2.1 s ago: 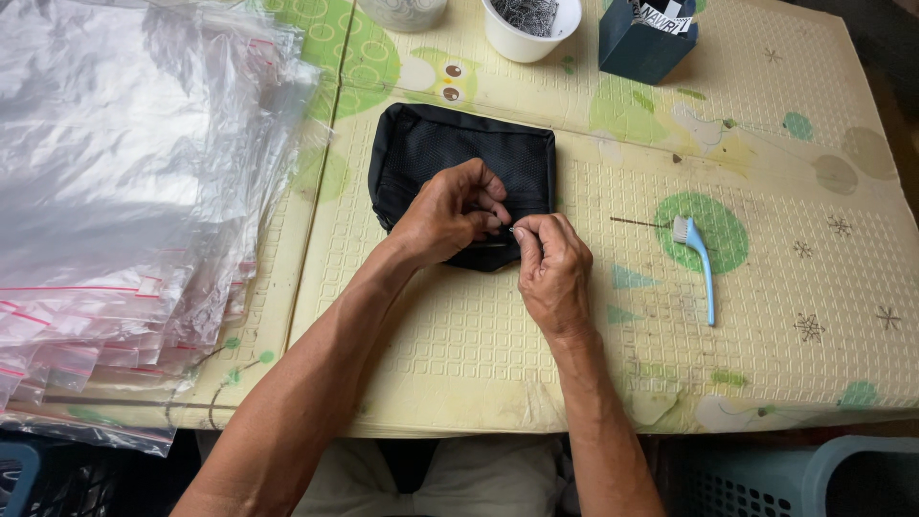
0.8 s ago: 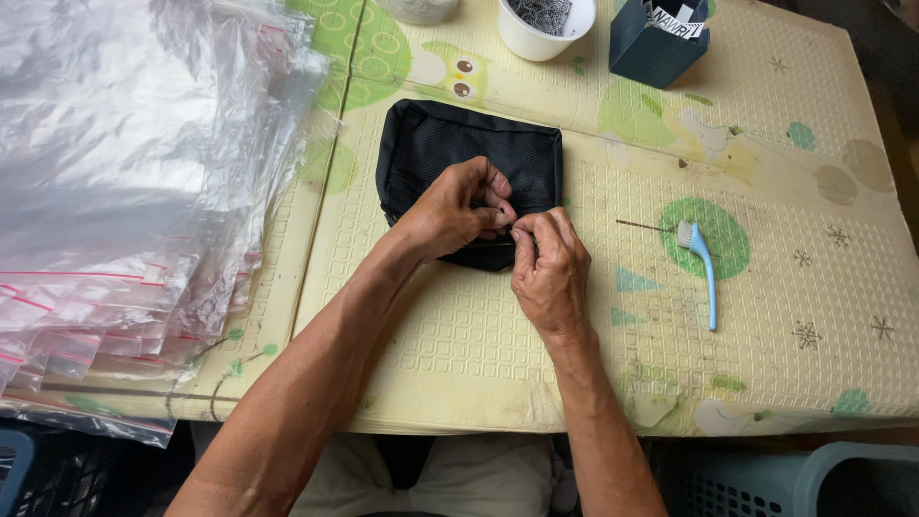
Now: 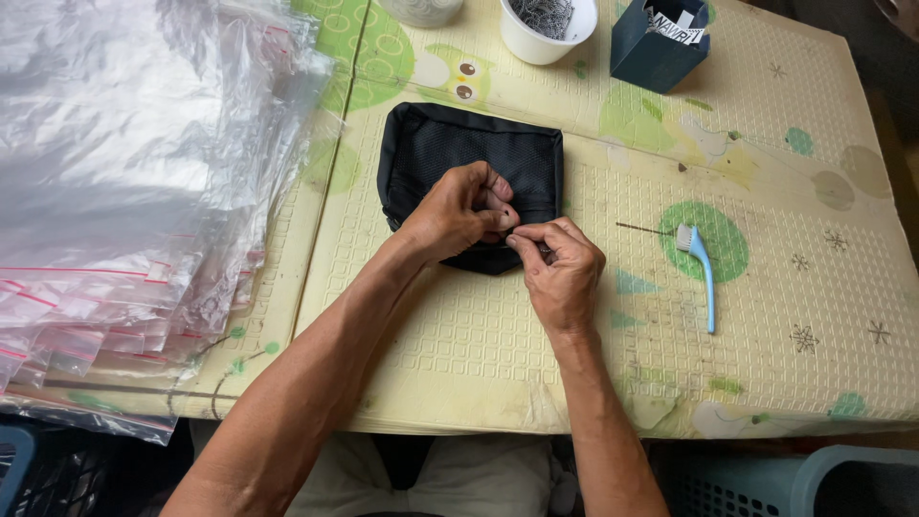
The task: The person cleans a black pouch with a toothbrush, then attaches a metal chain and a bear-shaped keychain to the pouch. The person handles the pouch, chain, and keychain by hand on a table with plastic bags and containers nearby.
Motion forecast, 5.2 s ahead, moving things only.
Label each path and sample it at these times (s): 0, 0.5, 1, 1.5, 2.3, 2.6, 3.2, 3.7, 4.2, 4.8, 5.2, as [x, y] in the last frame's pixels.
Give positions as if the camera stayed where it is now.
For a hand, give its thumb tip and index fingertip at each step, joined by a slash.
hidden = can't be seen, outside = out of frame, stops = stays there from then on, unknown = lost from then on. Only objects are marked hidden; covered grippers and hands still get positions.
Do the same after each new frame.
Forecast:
thin metal chain: [510, 234] [511, 234] [523, 229] [541, 239] [520, 232] [511, 230] [538, 247] [552, 244] [566, 241] [534, 231] [535, 236]
left hand: [511, 222]/[513, 204] [508, 218]/[510, 200] [504, 218]/[511, 204] [504, 214]/[506, 204] [501, 225]/[507, 205] [505, 223]/[510, 204] [497, 237]/[512, 229] [509, 232]/[512, 219] [513, 234]/[519, 230] [517, 216]/[512, 218] [527, 224]/[530, 221]
right hand: [511, 232]/[514, 232] [518, 230]/[513, 231] [537, 224]/[533, 229] [538, 229]/[538, 233] [538, 228]/[521, 228] [517, 229]/[516, 231] [525, 234]/[525, 239] [537, 230]/[528, 220] [546, 221]/[548, 220] [573, 212]/[545, 211] [548, 224]/[541, 216]

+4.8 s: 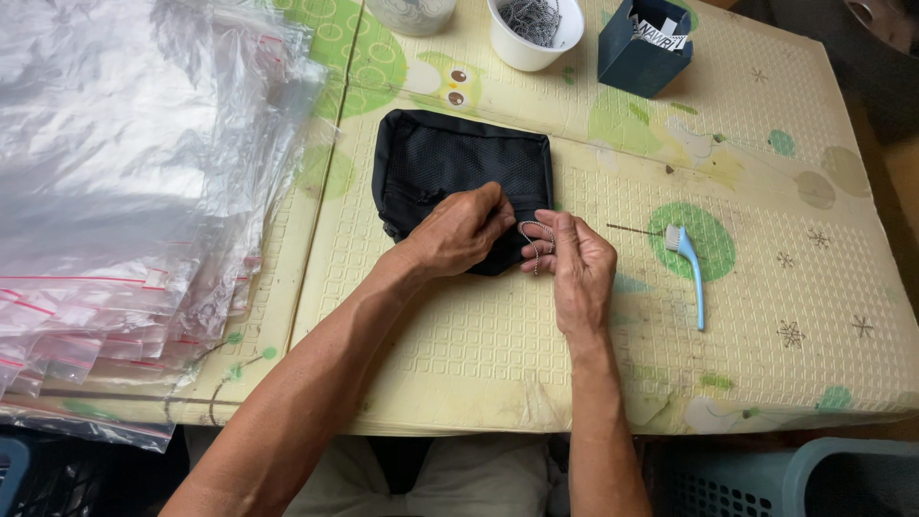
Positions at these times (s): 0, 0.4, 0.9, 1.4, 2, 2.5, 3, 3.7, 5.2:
left hand: [510, 218]/[505, 220] [519, 226]/[522, 223] [521, 219]/[515, 219] [519, 219]/[510, 225] [519, 218]/[514, 231] [524, 225]/[522, 200] [520, 221]/[522, 200] [495, 248]/[502, 232] [499, 230]/[496, 210]
right hand: [564, 213]/[537, 213] [541, 226]/[533, 218] [549, 228]/[536, 218] [513, 239]/[530, 211] [539, 223]/[537, 226] [541, 223]/[539, 227] [536, 226]/[533, 222] [547, 224]/[544, 226] [522, 236]/[523, 240]

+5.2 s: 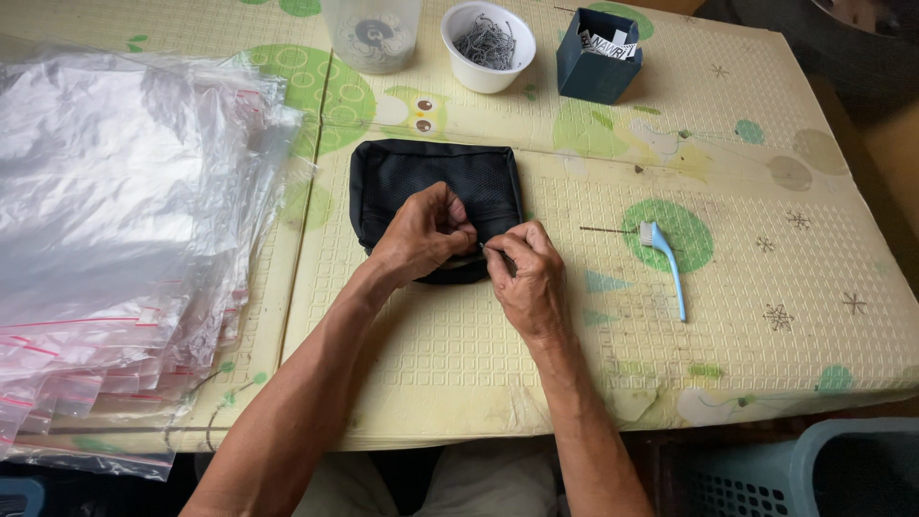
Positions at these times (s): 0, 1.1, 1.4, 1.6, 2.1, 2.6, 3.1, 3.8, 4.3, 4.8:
right hand: [491, 245]/[491, 248] [488, 243]/[485, 248] [485, 249]/[485, 255] [489, 251]/[485, 255] [479, 254]/[476, 265] [492, 252]/[491, 259] [496, 242]/[490, 247] [488, 242]/[482, 246] [486, 245]/[479, 250] [480, 248]/[478, 253]

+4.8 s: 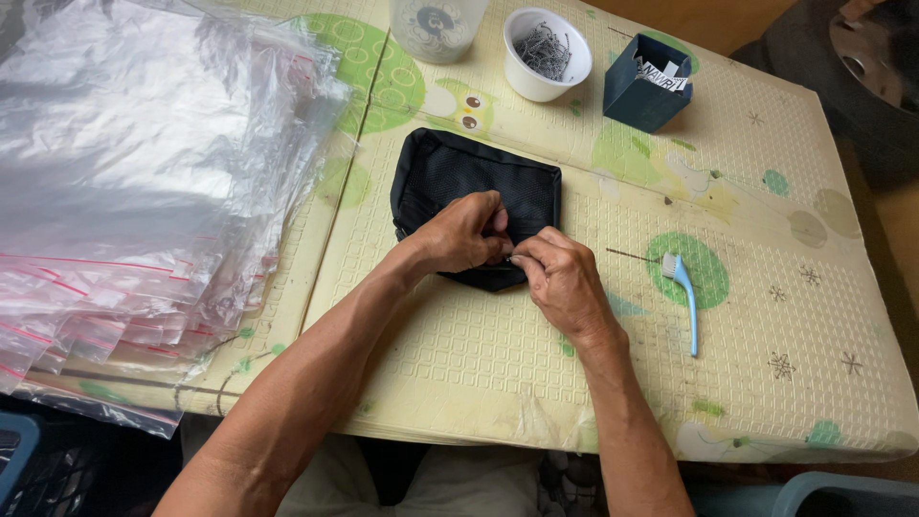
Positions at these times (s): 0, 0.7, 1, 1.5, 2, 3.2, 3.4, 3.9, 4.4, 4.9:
thin metal chain: [510, 258] [515, 261] [518, 263] [521, 265] [537, 261] [522, 253] [523, 255] [527, 262] [518, 258] [514, 257]
left hand: [505, 248]/[504, 235] [504, 249]/[508, 238] [508, 252]/[516, 248] [509, 260]/[516, 256] [514, 251]/[516, 251] [518, 243]/[516, 244] [518, 245]/[517, 248] [514, 249]/[515, 247] [512, 249]/[513, 249] [511, 245]/[508, 250]
right hand: [517, 254]/[513, 259] [514, 257]/[512, 260] [523, 249]/[524, 256] [539, 253]/[527, 247] [530, 256]/[538, 238] [529, 252]/[531, 243] [538, 254]/[535, 245] [511, 263]/[525, 241] [516, 267]/[519, 239] [515, 256]/[517, 256]

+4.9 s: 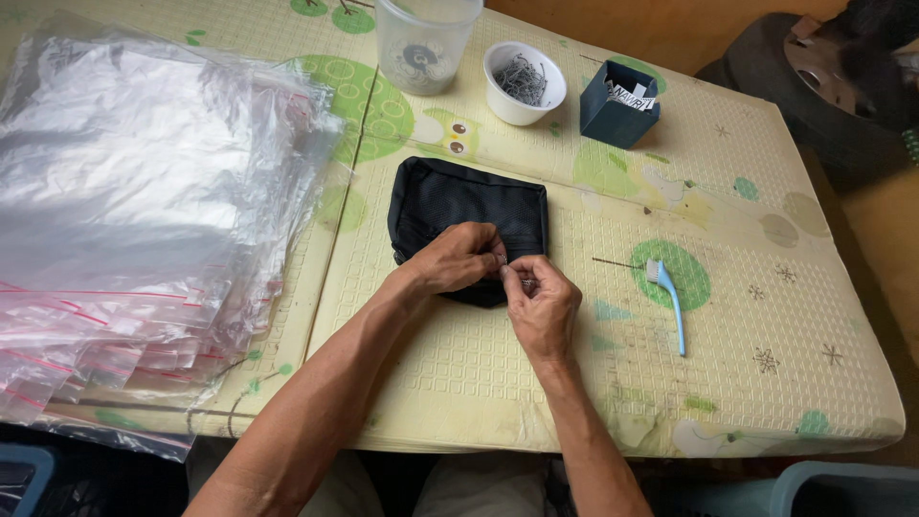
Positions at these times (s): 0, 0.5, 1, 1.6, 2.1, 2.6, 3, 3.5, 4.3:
thin metal chain: [505, 270] [512, 267] [508, 265] [509, 263] stops
bear-shaped keychain: hidden hidden hidden hidden hidden hidden hidden [437, 11] [531, 119]
left hand: [502, 259]/[500, 264] [506, 259]/[501, 268] [503, 253]/[503, 267] [508, 252]/[503, 263] [507, 216]/[497, 218] [437, 16]/[425, 4] [400, 24]/[404, 28] [428, 32]/[433, 15] [527, 91]/[544, 105]

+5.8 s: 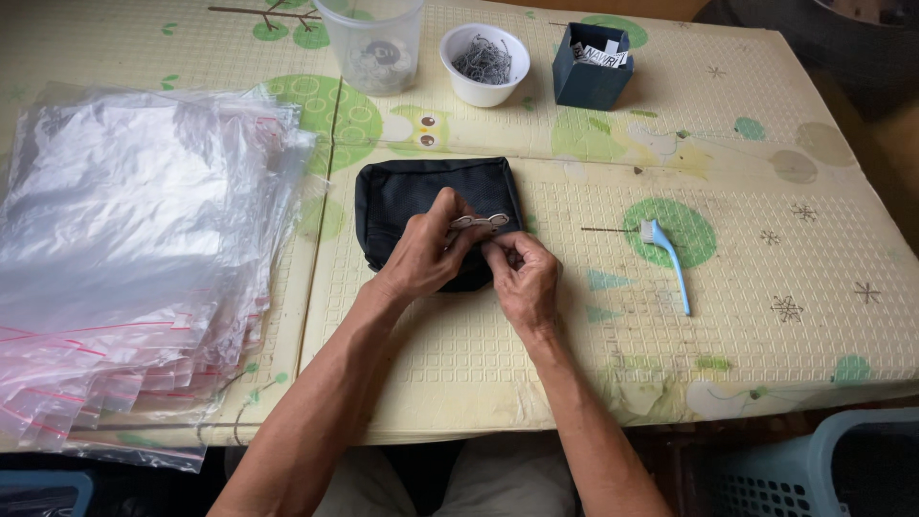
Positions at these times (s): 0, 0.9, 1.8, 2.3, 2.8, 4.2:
bear-shaped keychain: [478, 221] [474, 230] [475, 240] [476, 232] [486, 218] [473, 220]
left hand: [479, 229]/[468, 222] [477, 239]/[468, 230] [475, 251]/[470, 243] [468, 246]/[469, 233] [485, 241]/[495, 232] [480, 235]/[471, 240]

